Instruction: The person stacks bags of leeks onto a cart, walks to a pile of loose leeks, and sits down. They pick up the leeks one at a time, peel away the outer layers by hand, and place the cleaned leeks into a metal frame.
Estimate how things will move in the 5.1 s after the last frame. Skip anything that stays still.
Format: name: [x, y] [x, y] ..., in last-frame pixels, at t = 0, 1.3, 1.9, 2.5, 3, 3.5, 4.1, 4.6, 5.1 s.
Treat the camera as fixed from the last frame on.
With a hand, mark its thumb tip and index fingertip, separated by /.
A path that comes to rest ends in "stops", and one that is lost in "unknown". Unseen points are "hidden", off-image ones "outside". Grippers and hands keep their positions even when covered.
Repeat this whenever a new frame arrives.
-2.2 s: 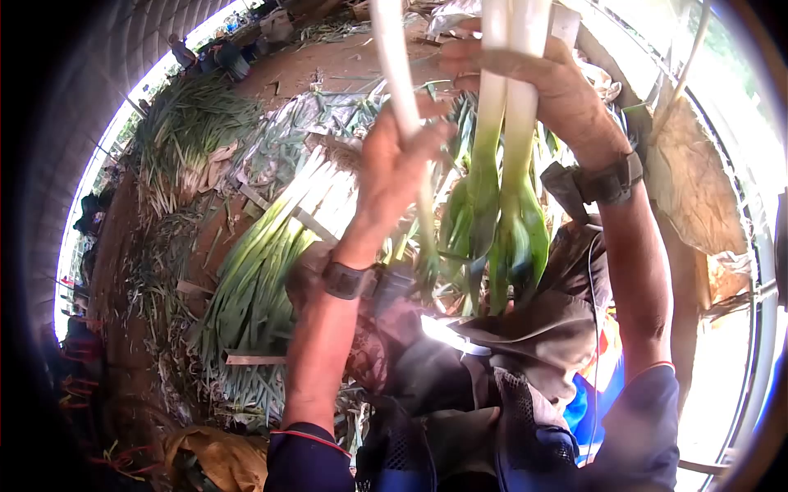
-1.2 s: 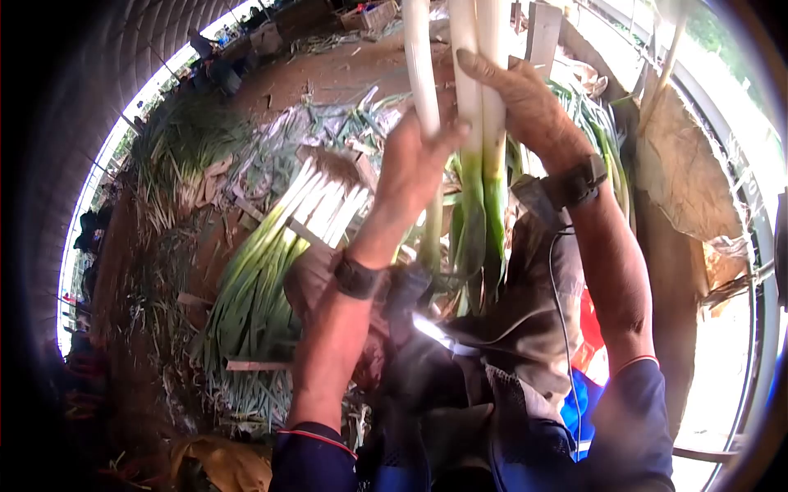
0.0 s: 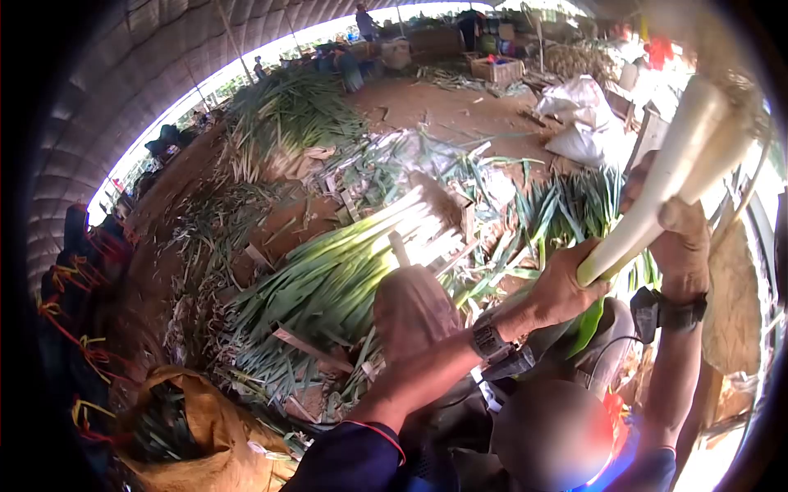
bunch of thick white leeks: [609, 256] [379, 264] [416, 246] [412, 260] stops
left hand: [609, 275]/[614, 245] [364, 279]/[359, 271] [419, 249]/[417, 248] [396, 277]/[400, 263] [399, 278]/[402, 257] [392, 282]/[401, 263] stops
right hand: [671, 212]/[645, 149] [446, 262]/[442, 268] [434, 256]/[432, 258] [435, 244]/[426, 241] [474, 273]/[470, 259] [545, 259]/[550, 251] [592, 269]/[594, 268] [577, 280]/[583, 279] [572, 268]/[576, 265]

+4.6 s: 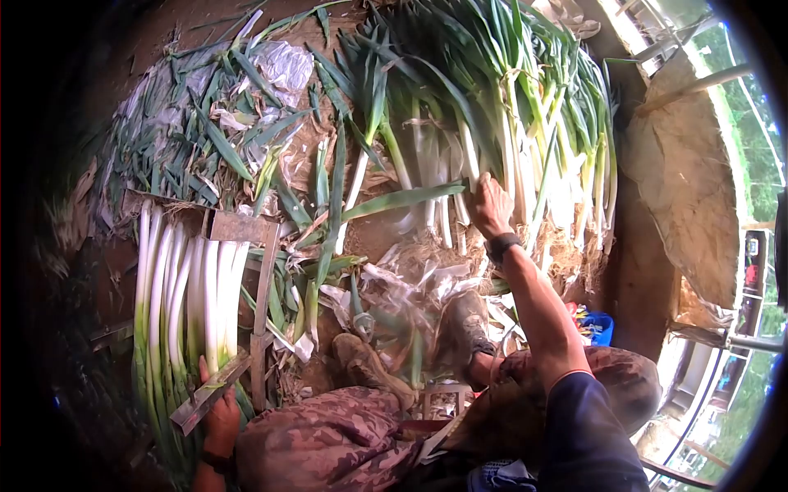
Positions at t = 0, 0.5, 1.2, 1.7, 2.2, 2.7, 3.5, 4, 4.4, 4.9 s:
bunch of leeks with roots: [473, 157] [451, 146] [422, 145] [409, 149] [442, 131] [365, 272] outside outside [473, 443] hidden
left hand: [227, 384]/[205, 355] [228, 385]/[208, 359] [229, 386]/[206, 359] [232, 389]/[204, 362] [226, 385]/[199, 356] [233, 382]/[200, 352] [481, 491]/[505, 491] [498, 464]/[520, 460] [441, 419]/[440, 408] unknown
right hand: [473, 187]/[483, 181] [455, 160]/[460, 152] [410, 160]/[421, 156] [395, 176]/[416, 167] [457, 160]/[453, 162] [395, 317]/[379, 319] outside outside outside unknown

